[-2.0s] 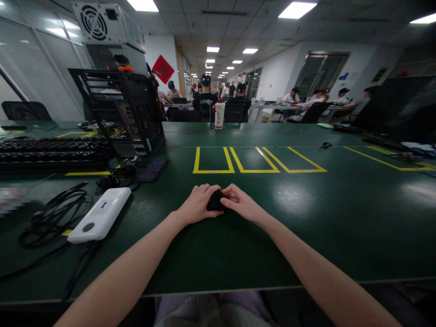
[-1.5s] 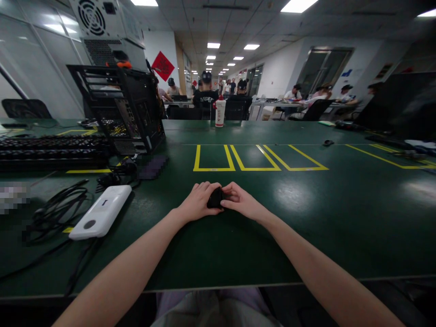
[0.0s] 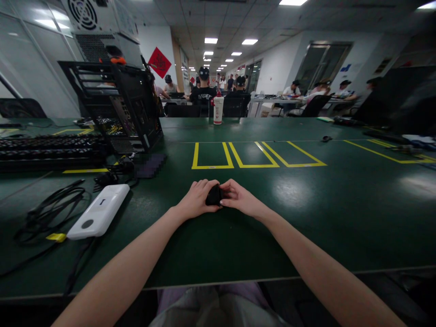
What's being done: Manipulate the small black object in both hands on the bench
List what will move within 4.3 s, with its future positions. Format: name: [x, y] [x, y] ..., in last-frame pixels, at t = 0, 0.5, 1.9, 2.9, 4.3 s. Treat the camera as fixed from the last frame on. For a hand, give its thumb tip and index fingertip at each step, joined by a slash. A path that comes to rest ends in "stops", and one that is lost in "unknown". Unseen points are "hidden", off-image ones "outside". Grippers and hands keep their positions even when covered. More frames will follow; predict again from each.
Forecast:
left hand: [219, 207]/[219, 185] [219, 207]/[220, 185] [220, 207]/[220, 185] [223, 207]/[215, 175] [221, 206]/[225, 185]
right hand: [221, 204]/[221, 191] [220, 202]/[220, 191] [218, 196]/[219, 190] [218, 194]/[218, 183] [222, 194]/[223, 191]

